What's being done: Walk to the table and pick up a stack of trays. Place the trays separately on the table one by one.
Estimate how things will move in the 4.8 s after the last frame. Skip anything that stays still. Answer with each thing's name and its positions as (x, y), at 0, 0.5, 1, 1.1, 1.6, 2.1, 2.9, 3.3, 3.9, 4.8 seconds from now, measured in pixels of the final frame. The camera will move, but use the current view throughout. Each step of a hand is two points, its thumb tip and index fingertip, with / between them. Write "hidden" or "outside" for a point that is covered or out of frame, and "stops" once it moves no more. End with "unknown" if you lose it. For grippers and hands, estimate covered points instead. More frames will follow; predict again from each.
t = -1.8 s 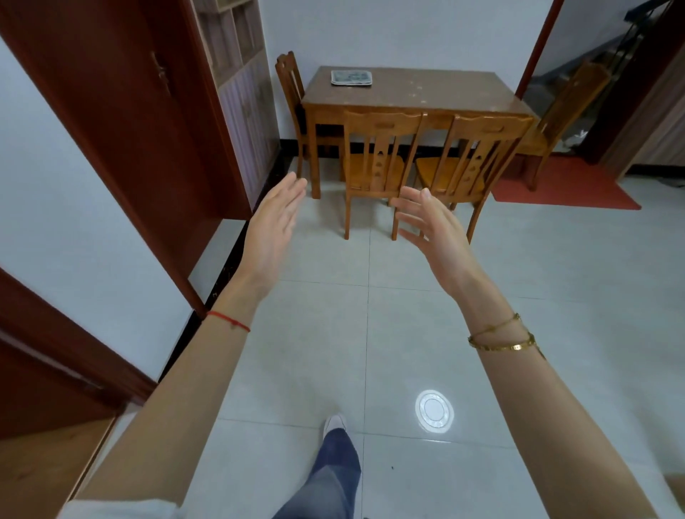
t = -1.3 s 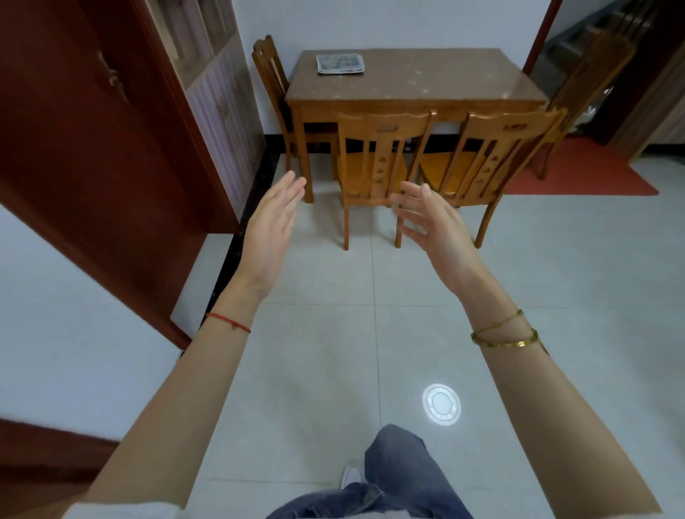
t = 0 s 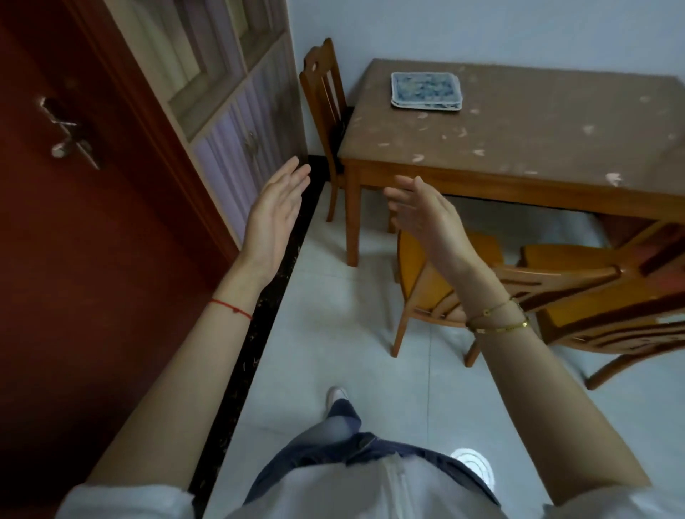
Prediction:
blue floral tray with lettered border: (426, 89) (426, 89) (426, 89) (426, 89) (426, 89) (426, 89) (424, 88) (424, 85) (432, 74) (440, 123)
white tray with green leaves and pink flowers: hidden hidden (424, 104) (424, 104) (424, 104) (424, 104) (426, 113) (427, 111) (430, 102) (442, 155)
left hand: (285, 178)/(298, 160) (294, 84)/(305, 81) (339, 35)/(347, 35) (347, 29)/(355, 31) (379, 18)/(386, 20) (403, 41)/(404, 45) (408, 79)/(399, 88) (402, 84)/(398, 84) (403, 74)/(403, 69) (412, 123)/(409, 116)
right hand: (414, 180)/(393, 180) (385, 96)/(373, 101) (406, 46)/(397, 52) (410, 41)/(402, 47) (432, 17)/(425, 25) (449, 36)/(445, 45) (453, 86)/(462, 95) (456, 84)/(455, 87) (468, 73)/(473, 67) (480, 123)/(484, 120)

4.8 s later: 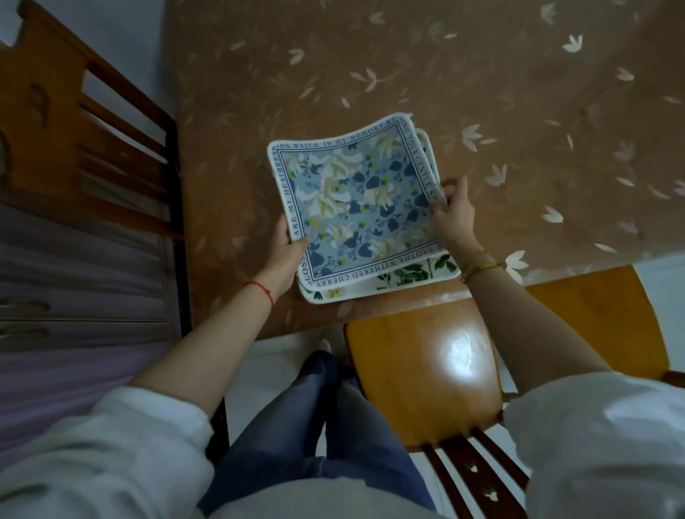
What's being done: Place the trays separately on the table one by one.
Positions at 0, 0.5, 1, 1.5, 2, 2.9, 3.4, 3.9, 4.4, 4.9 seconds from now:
blue floral tray with lettered border: (358, 203) (360, 208) (379, 197) (417, 229) (512, 396) outside outside outside outside outside
white tray with green leaves and pink flowers: (383, 282) (384, 286) (401, 294) (406, 369) outside outside outside outside outside outside
left hand: (309, 239)/(296, 210) (308, 246)/(298, 215) (317, 233)/(297, 191) (328, 260)/(312, 198) (384, 376)/(384, 322) outside outside outside outside outside
right hand: (436, 202)/(441, 190) (439, 210)/(441, 196) (469, 215)/(475, 195) (543, 265)/(552, 267) (660, 489)/outside outside outside outside outside outside

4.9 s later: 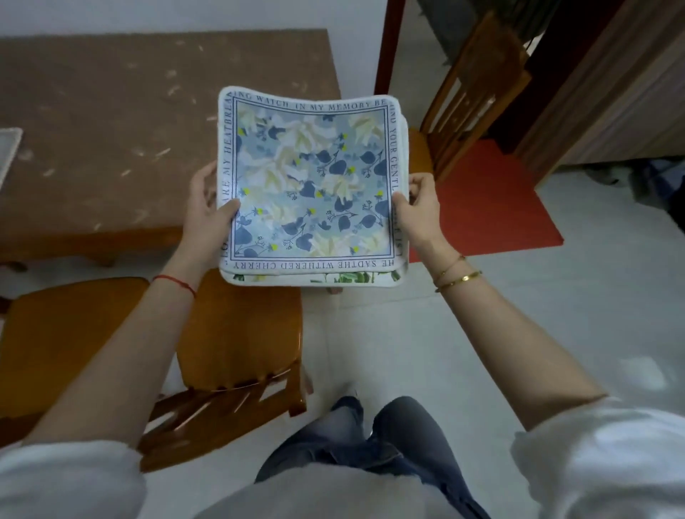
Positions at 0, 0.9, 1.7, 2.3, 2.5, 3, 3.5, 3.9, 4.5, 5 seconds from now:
blue floral tray with lettered border: (311, 182) (214, 99) (188, 119) (192, 136) (192, 136) (188, 134) (202, 96) (265, 81) (346, 73) (369, 57)
white tray with green leaves and pink flowers: (319, 279) (251, 182) (215, 185) (214, 199) (213, 199) (218, 194) (199, 157) stops
left hand: (238, 203)/(222, 166) (159, 119)/(139, 103) (142, 131)/(132, 117) (145, 146)/(136, 137) (145, 146)/(135, 136) (142, 147)/(134, 135) (151, 116)/(138, 98) (216, 102)/(201, 82) (309, 95)/(295, 77) (347, 86)/(331, 71)
right hand: (398, 196)/(406, 186) (282, 97)/(281, 75) (243, 125)/(245, 109) (244, 136)/(248, 129) (241, 138)/(249, 133) (236, 132)/(241, 130) (260, 97)/(265, 92) (322, 81)/(325, 80) (391, 62)/(394, 64) (402, 40)/(406, 37)

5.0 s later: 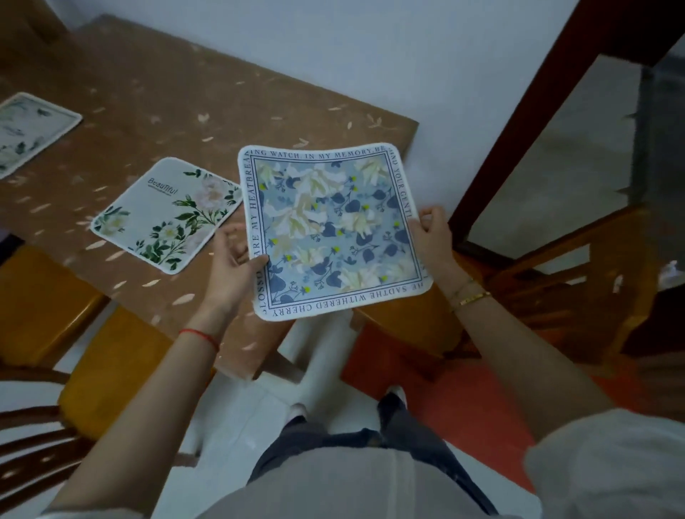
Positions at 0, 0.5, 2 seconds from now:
blue floral tray with lettered border: (332, 230) (339, 204) (318, 166)
left hand: (264, 259)/(247, 235) (296, 244)/(275, 228) (304, 209)/(287, 203)
right hand: (413, 219)/(421, 219) (399, 185)/(403, 172) (352, 140)/(349, 133)

